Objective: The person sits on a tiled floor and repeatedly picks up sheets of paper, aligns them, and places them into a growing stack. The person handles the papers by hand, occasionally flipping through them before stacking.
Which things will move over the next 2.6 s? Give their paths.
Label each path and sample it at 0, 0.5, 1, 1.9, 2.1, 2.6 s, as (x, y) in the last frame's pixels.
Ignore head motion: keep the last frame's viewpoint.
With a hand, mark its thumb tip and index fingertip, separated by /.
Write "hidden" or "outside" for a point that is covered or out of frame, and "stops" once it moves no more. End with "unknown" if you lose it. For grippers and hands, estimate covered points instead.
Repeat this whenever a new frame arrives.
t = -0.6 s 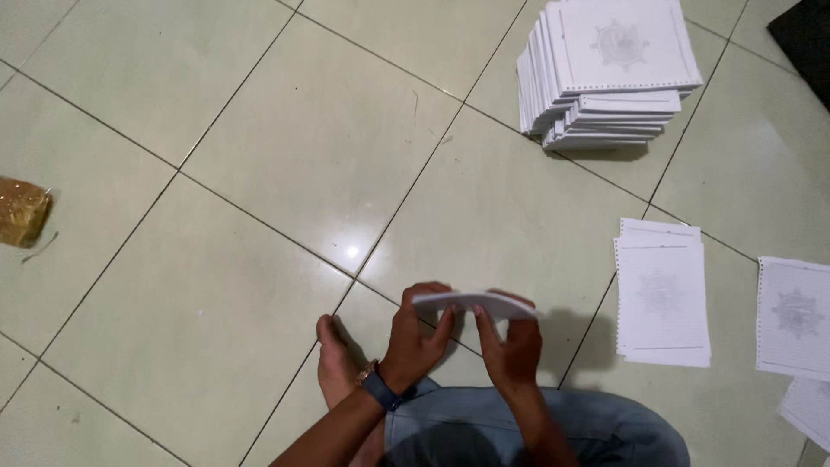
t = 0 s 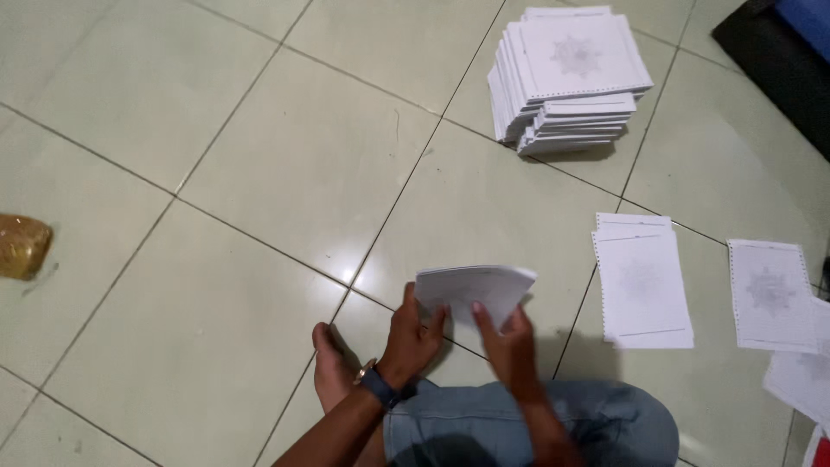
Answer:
bundle of white printed sheets: (472, 291) outside outside outside outside outside
left hand: (447, 315)/(437, 293) outside outside/(653, 442) (662, 465)/outside (658, 464)/outside outside
right hand: (481, 314)/(489, 304) outside outside outside outside outside

